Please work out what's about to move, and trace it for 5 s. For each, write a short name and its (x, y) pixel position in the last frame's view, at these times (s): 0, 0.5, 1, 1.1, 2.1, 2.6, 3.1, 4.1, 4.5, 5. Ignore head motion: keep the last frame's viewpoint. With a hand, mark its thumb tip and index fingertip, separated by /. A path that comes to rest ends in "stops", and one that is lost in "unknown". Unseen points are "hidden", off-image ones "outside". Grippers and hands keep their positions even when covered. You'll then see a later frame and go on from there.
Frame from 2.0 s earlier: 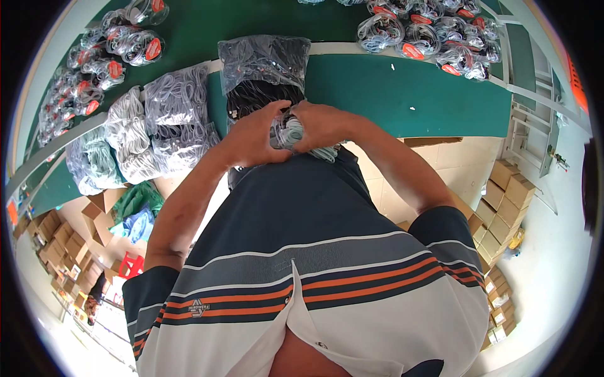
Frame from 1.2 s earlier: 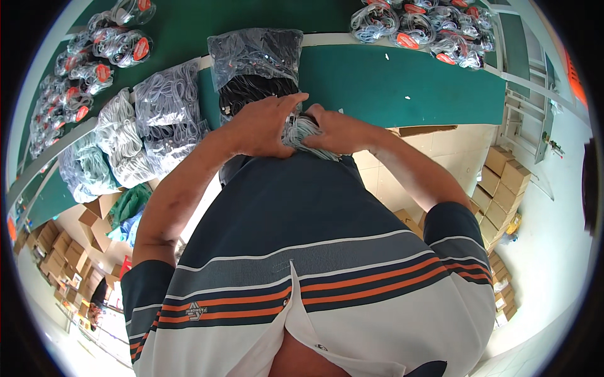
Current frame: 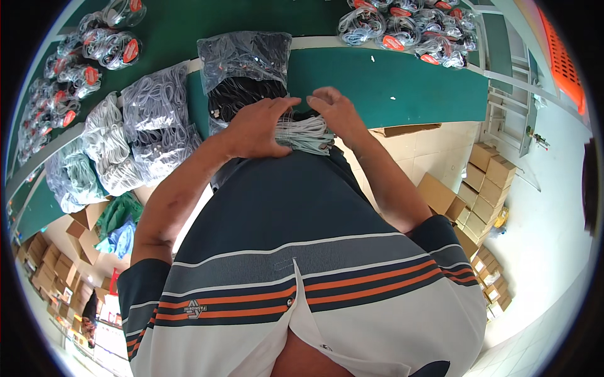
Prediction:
clear plastic jar: (264, 132) (333, 93) (325, 96) (320, 97) (313, 86) (312, 85) (307, 78) (321, 9) stops
bundle of mixed-colour cables: (302, 134) (342, 83) (331, 93) (326, 94) (316, 85) (313, 84) (305, 77) hidden hidden hidden
left hand: (285, 147)/(295, 102) (332, 107)/(338, 64) (323, 109)/(330, 74) (322, 109)/(330, 77) (307, 92)/(308, 72) (304, 88)/(301, 73) (322, 151)/(340, 129) (234, 200)/(240, 181) (217, 147)/(218, 141) (224, 136)/(226, 134)
right hand: (314, 105)/(309, 108) (335, 78)/(345, 59) (334, 94)/(347, 76) (327, 91)/(338, 74) (339, 85)/(343, 78) (319, 91)/(326, 82) (305, 87)/(315, 57) (251, 90)/(255, 84) stops

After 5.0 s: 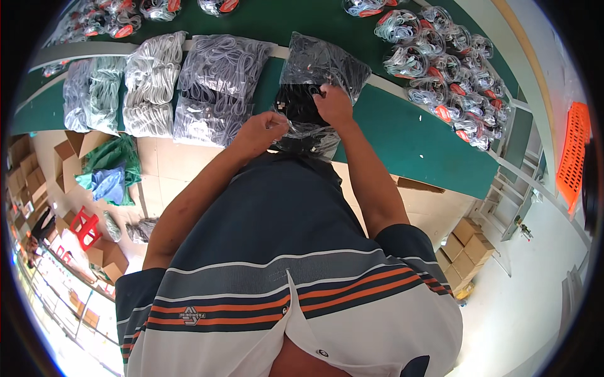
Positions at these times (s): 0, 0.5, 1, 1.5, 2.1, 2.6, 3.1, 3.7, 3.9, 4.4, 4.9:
bundle of mixed-colour cables: (311, 100) (318, 105) (299, 118) (286, 132) (282, 140) (219, 145) (171, 146) (169, 141) (169, 138) (184, 135) (176, 145)
left hand: (286, 129)/(285, 128) (308, 109)/(307, 98) (294, 105)/(296, 105) (283, 130)/(291, 120) (291, 149)/(295, 151) (232, 150)/(235, 154) (182, 151)/(186, 153) (178, 146)/(183, 148) (178, 143)/(183, 144) (178, 134)/(179, 119) (170, 144)/(170, 134)
right hand: (319, 96)/(324, 94) (330, 101)/(326, 100) (310, 109)/(305, 110) (296, 121)/(293, 117) (285, 137)/(281, 129) (219, 99)/(227, 97) (218, 93)/(229, 90) (223, 89)/(236, 87) (221, 95)/(232, 95) (194, 121)/(197, 128) (188, 124)/(192, 133)

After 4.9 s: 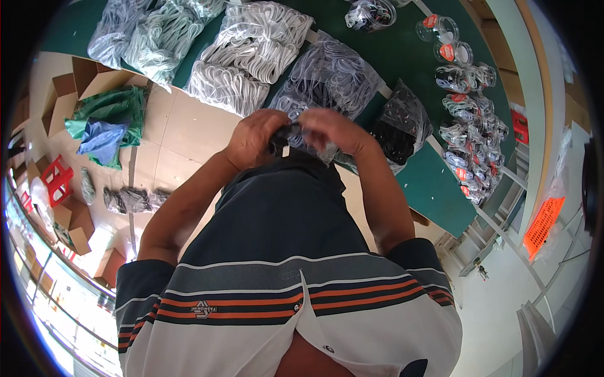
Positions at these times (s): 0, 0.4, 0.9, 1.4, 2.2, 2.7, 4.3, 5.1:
bundle of mixed-colour cables: (285, 138) (262, 117) (278, 114) (206, 117) (188, 111) (178, 96) (157, 91) (115, 85)
left hand: (284, 136)/(290, 125) (274, 111)/(281, 107) (288, 120)/(284, 110) (214, 123)/(216, 122) (198, 114)/(202, 110) (188, 98)/(194, 95) (164, 90)/(170, 89) (117, 83)/(124, 83)
right hand: (308, 123)/(302, 131) (327, 95)/(333, 99) (304, 118)/(300, 110) (272, 62)/(270, 59) (263, 55)/(267, 47) (268, 58)/(273, 56) (188, 41)/(197, 37) (218, 16)/(223, 11)

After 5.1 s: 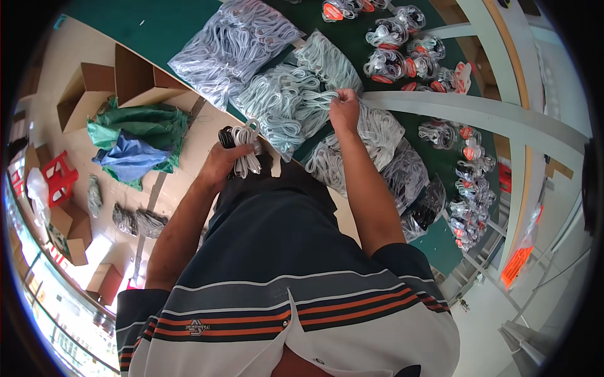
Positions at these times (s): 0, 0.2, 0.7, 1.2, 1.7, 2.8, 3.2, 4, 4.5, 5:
bundle of mixed-colour cables: (242, 145) (243, 139) (276, 131) (251, 138) (261, 126) (164, 103) (165, 95) stops
left hand: (251, 147)/(253, 147) (253, 142)/(255, 140) (278, 138)/(283, 130) (255, 143)/(261, 136) (269, 130)/(271, 121) (167, 105)/(174, 99) (169, 97)/(175, 93) stops
right hand: (335, 99)/(336, 94) (342, 101)/(343, 95) (297, 112)/(291, 107) (327, 108)/(331, 108) (307, 113)/(311, 108) (227, 48)/(236, 49) (243, 45)/(248, 49) (222, 41)/(235, 44) (222, 47)/(232, 52) (230, 45)/(240, 50)

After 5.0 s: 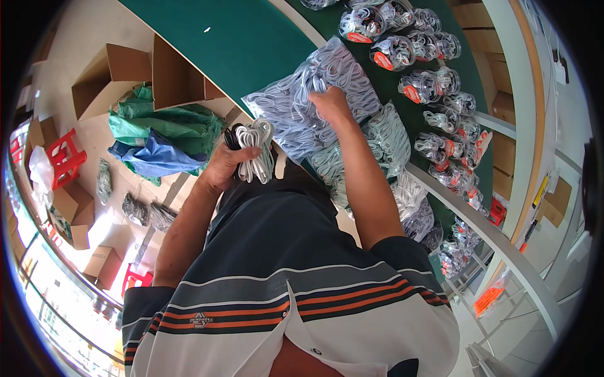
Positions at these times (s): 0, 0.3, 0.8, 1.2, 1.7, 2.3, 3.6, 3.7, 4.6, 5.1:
bundle of mixed-colour cables: (251, 148) (255, 131) (293, 144) (329, 161) (407, 217) (409, 279) (400, 256) (398, 256) (402, 251) (413, 240)
clear plastic jar: hidden hidden hidden hidden hidden (466, 176) (403, 241) (402, 242) (401, 242) (405, 237)
left hand: (257, 154)/(261, 143) (265, 137)/(271, 123) (297, 155)/(299, 141) (325, 177)/(326, 144) (394, 235)/(412, 197) (467, 181)/(471, 166) (399, 254)/(411, 233) (398, 255)/(408, 234) (395, 253)/(410, 239) (398, 246)/(417, 233)
right hand: (314, 97)/(319, 101) (328, 122)/(330, 125) (322, 139)/(318, 137) (328, 173)/(338, 148) (407, 225)/(408, 207) (413, 282)/(413, 269) (401, 261)/(399, 247) (398, 263)/(396, 250) (413, 244)/(407, 240) (422, 240)/(430, 233)

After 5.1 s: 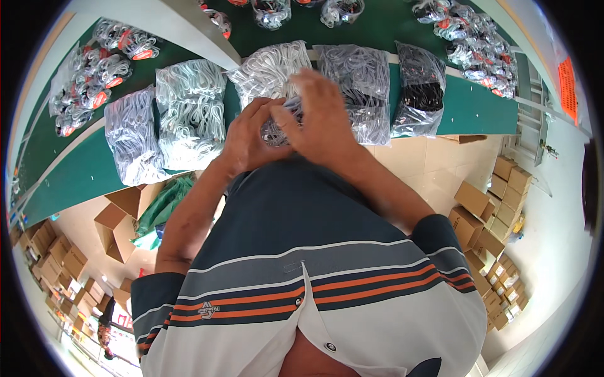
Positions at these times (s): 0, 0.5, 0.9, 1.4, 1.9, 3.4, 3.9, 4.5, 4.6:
bundle of mixed-colour cables: (281, 123) (265, 116) (280, 107) (289, 99) (281, 101) (322, 51) hidden hidden hidden
clear plastic jar: (276, 129) (267, 121) (282, 110) (289, 103) (282, 104) (319, 54) outside stops
left hand: (288, 146)/(285, 106) (280, 134)/(254, 100) (296, 121)/(279, 84) (301, 117)/(288, 83) (287, 115)/(280, 87) (240, 135)/(228, 119) (217, 187)/(210, 183) (138, 152)/(143, 150) (135, 147)/(139, 144)
right hand: (282, 111)/(296, 85) (268, 112)/(265, 95) (287, 93)/(285, 83) (291, 86)/(289, 71) (282, 112)/(285, 79) (348, 63)/(347, 59) outside (381, 48)/(381, 45) (376, 70)/(377, 67)

